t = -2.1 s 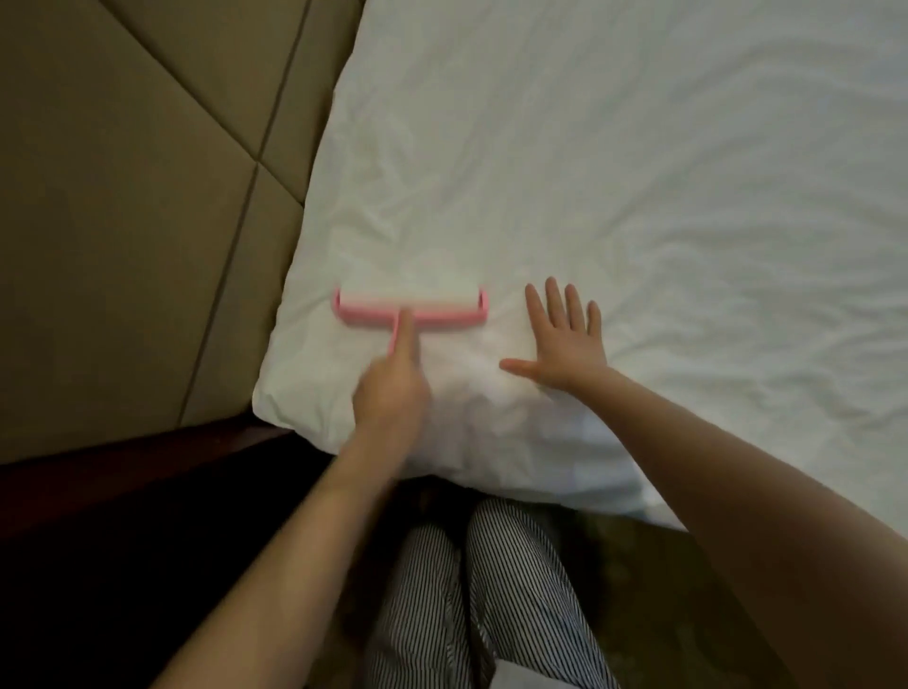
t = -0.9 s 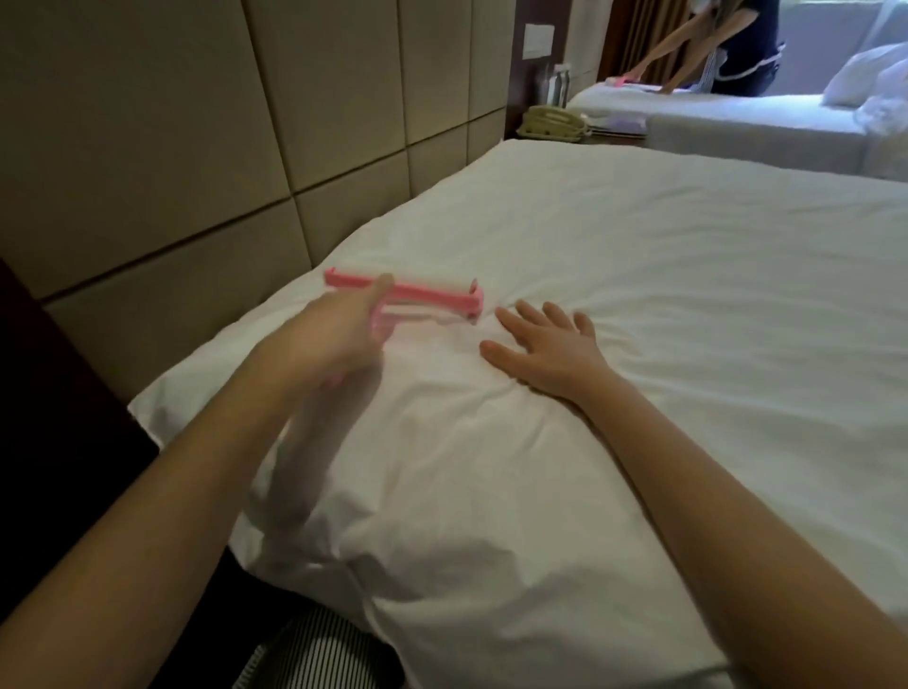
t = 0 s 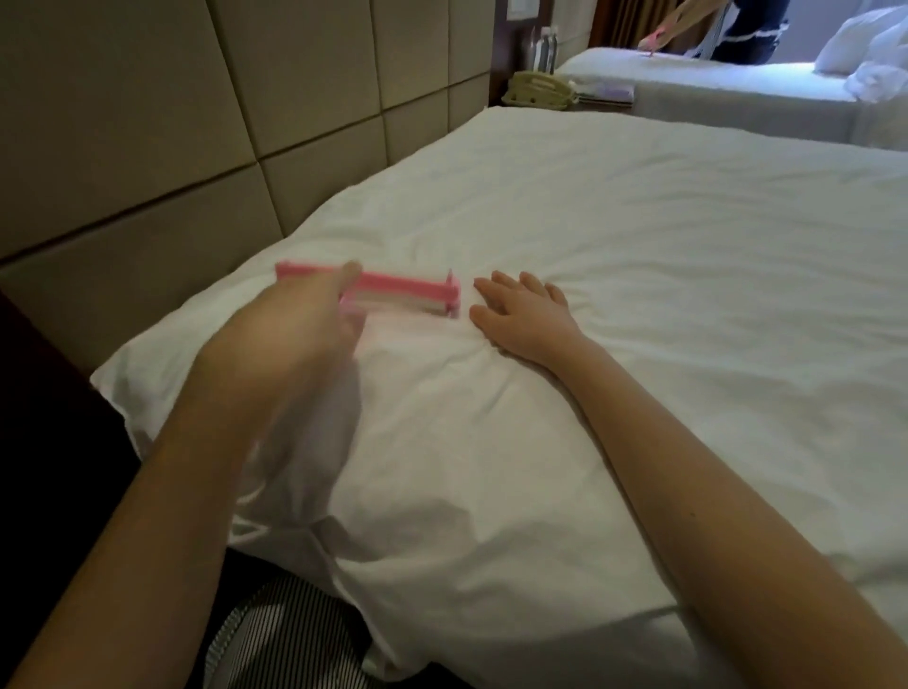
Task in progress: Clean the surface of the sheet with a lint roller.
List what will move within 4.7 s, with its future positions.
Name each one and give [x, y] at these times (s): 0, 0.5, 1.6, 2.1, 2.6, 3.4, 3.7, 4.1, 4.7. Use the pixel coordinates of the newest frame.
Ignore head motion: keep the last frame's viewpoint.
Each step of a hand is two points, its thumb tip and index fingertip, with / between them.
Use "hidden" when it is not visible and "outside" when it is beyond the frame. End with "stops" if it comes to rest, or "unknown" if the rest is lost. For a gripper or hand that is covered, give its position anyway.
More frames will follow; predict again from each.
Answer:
pink lint roller: [370, 286] [403, 246] [468, 273] [500, 265] [505, 270] [533, 263] [535, 257] [519, 249] [577, 261]
left hand: [356, 305]/[364, 260] [390, 273]/[388, 220] [465, 299]/[460, 247] [483, 292]/[492, 242] [484, 289]/[493, 238] [492, 268]/[529, 242] [503, 270]/[532, 225] [471, 249]/[518, 223] [494, 265]/[581, 236]
right hand: [476, 307]/[476, 286] [497, 300]/[501, 300] [591, 414]/[583, 331] [589, 391]/[575, 334] [601, 376]/[584, 328] [642, 341]/[646, 297] [626, 334]/[631, 292] [665, 312]/[679, 277] [730, 305]/[728, 307]

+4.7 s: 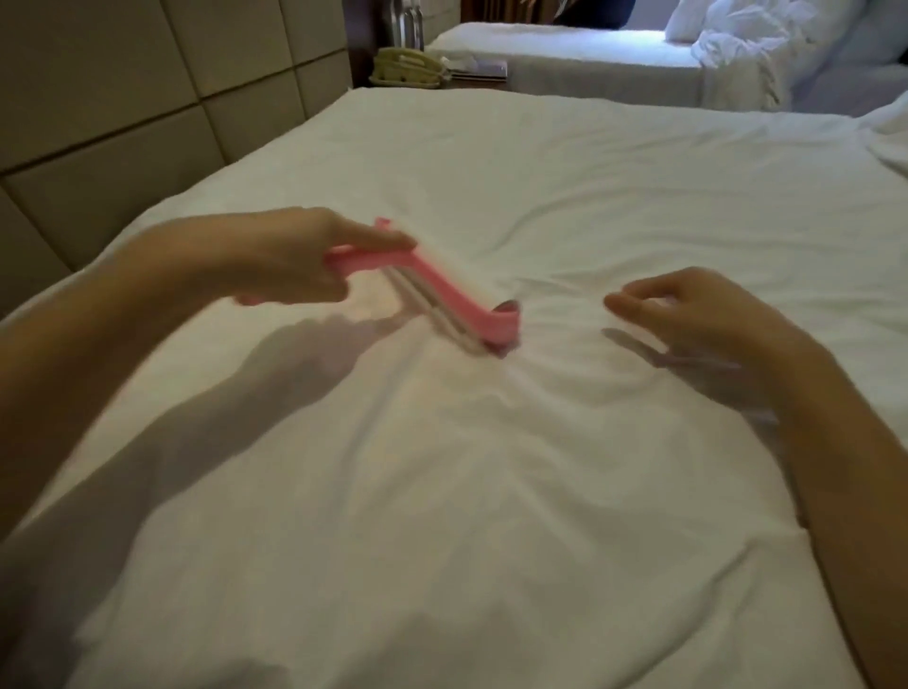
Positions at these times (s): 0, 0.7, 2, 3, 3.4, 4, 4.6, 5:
pink lint roller: [430, 271] [456, 285] [385, 241] [432, 190] [435, 191] [450, 193] [531, 189] [494, 226]
left hand: [334, 288]/[428, 242] [422, 301]/[453, 255] [359, 245]/[365, 208] [421, 210]/[422, 196] [420, 214]/[422, 201] [432, 213]/[438, 188] [514, 206]/[523, 177] [455, 252]/[497, 200]
right hand: [601, 300]/[603, 298] [607, 307]/[632, 272] [568, 272]/[582, 232] [482, 274]/[505, 243] [483, 280]/[528, 243] [541, 278]/[556, 241] [599, 290]/[627, 242] [598, 301]/[625, 241]

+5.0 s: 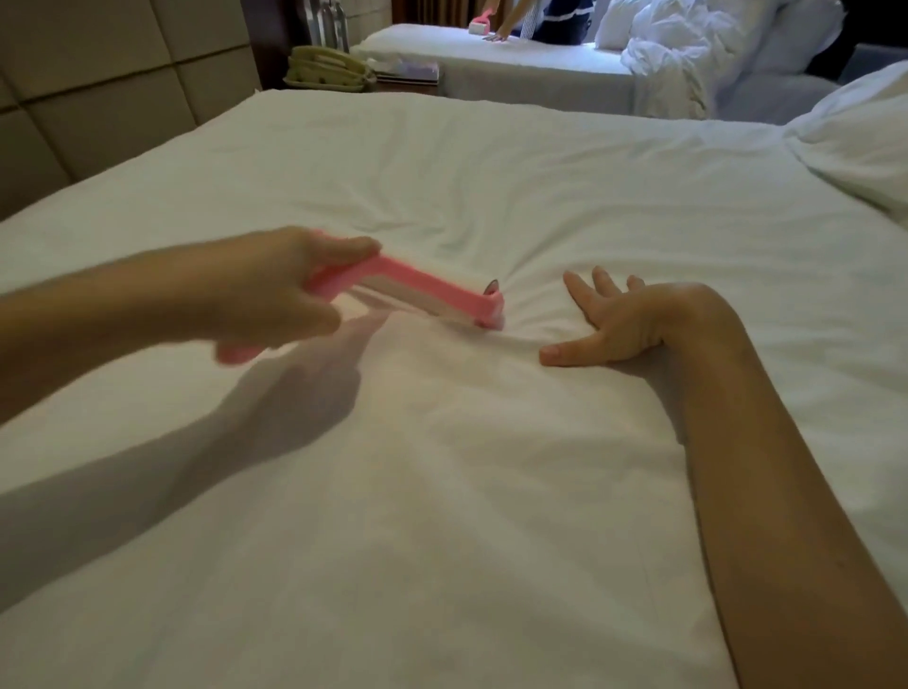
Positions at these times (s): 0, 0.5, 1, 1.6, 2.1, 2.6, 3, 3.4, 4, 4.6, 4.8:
pink lint roller: [393, 271] [413, 276] [398, 311] [334, 445] outside outside outside outside outside outside hidden
left hand: [341, 310]/[396, 237] [370, 310]/[410, 242] [381, 359]/[378, 281] [278, 533]/[297, 384] outside/[149, 619] outside outside outside/[205, 619] outside/[204, 678] outside/[552, 616] unknown
right hand: [531, 358]/[562, 274] [539, 356]/[562, 274] [526, 453]/[534, 366] [501, 616]/[471, 401] [541, 664]/[485, 425] outside/[491, 473] outside/[496, 537] outside/[528, 611] outside outside outside

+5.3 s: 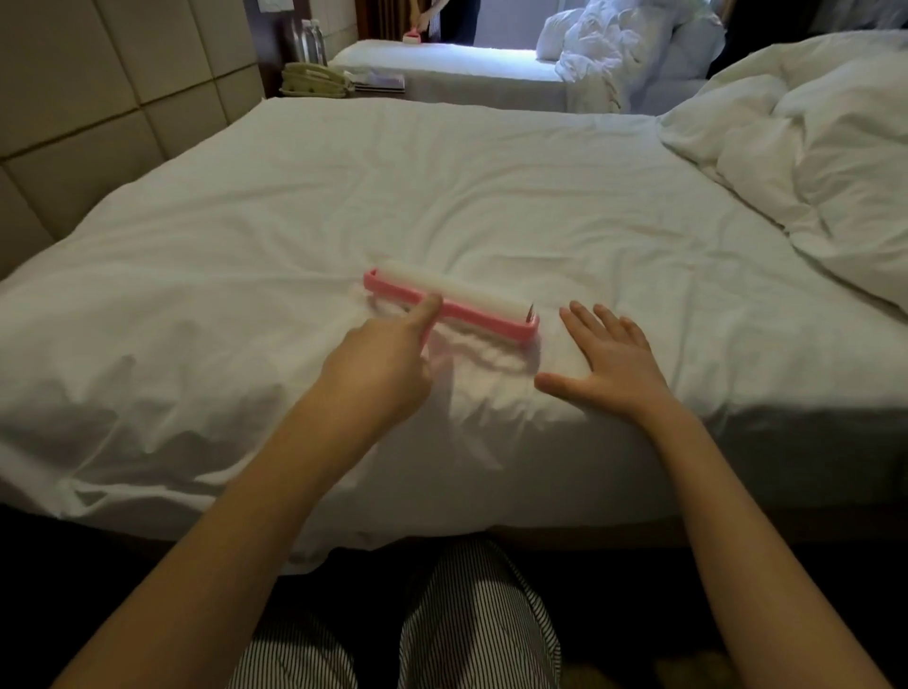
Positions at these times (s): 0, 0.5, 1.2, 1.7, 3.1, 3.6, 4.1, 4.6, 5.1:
pink lint roller: [447, 304] [472, 273] [463, 269] [485, 229] [476, 229] [475, 234] [449, 198] [449, 205] [439, 207]
left hand: [420, 341]/[439, 273] [453, 303]/[464, 245] [435, 283]/[454, 248] [453, 236]/[477, 228] [429, 227]/[475, 213] [427, 244]/[475, 206] [433, 219]/[442, 179] [418, 211]/[445, 176] [399, 213]/[436, 189]
right hand: [539, 378]/[559, 302] [532, 354]/[557, 295] [501, 317]/[544, 267] [506, 286]/[563, 254] [514, 283]/[578, 246] [506, 283]/[575, 252] [464, 262]/[513, 236] [466, 251]/[525, 230] [472, 251]/[534, 226]

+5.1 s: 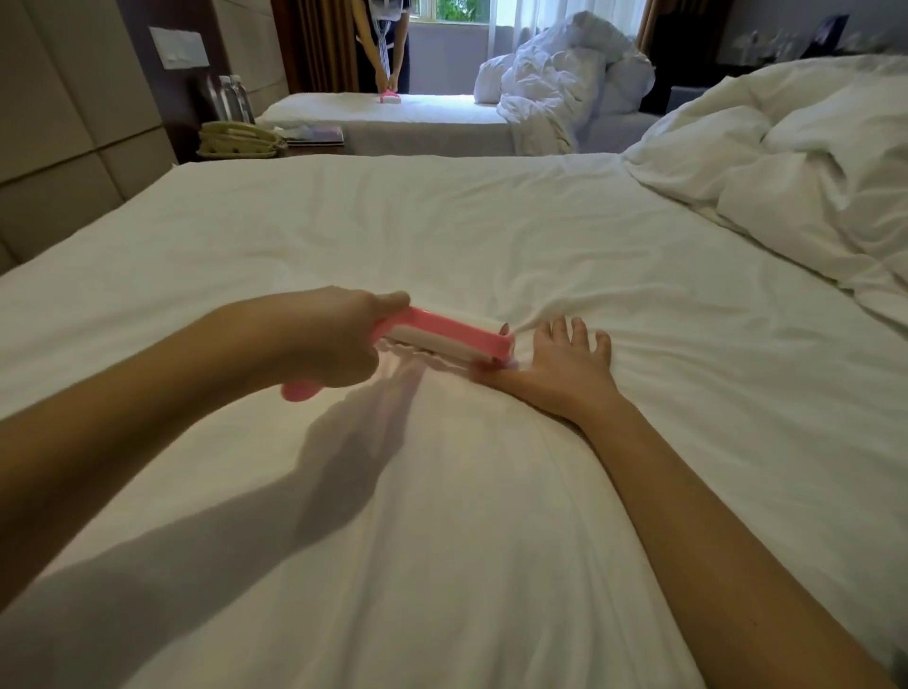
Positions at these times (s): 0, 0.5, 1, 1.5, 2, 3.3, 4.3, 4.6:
pink lint roller: [418, 321] [470, 270] [495, 253] [488, 254] [480, 252] [457, 243] [481, 252] [511, 253]
left hand: [359, 341]/[410, 293] [440, 287]/[467, 246] [466, 266]/[489, 246] [488, 231]/[481, 236] [464, 226]/[476, 225] [449, 227]/[469, 209] [416, 254]/[477, 225] [456, 262]/[510, 237]
right hand: [470, 372]/[543, 316] [521, 341]/[561, 314] [520, 328]/[570, 298] [521, 312]/[562, 290] [558, 316]/[601, 291] [602, 312]/[638, 294] [601, 337]/[633, 300] [597, 331]/[625, 295]

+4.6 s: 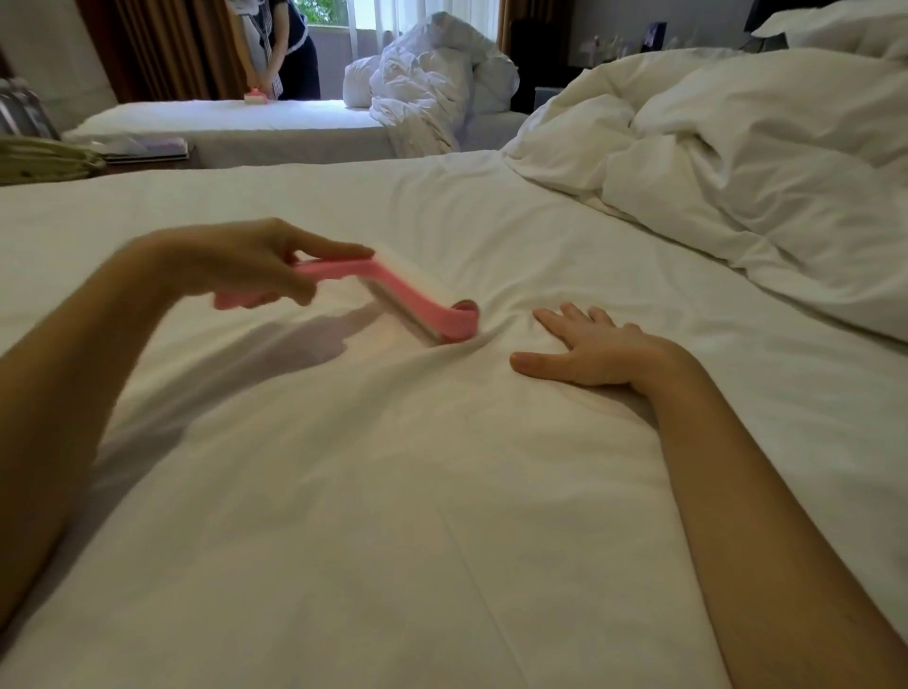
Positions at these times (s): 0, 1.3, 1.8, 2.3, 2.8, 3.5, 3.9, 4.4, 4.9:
pink lint roller: [386, 276] [303, 459] [433, 390] [422, 447] hidden outside outside [851, 619] [891, 586]
left hand: [316, 296]/[379, 256] [200, 498]/[297, 408] [358, 442]/[405, 361] [313, 529]/[360, 418] unknown
right hand: [509, 359]/[531, 306] [620, 556]/[655, 421] [628, 532]/[652, 430] [642, 610]/[620, 489] outside/[653, 621] outside/[757, 615] outside/[881, 595] outside/[893, 485] outside/[895, 443]

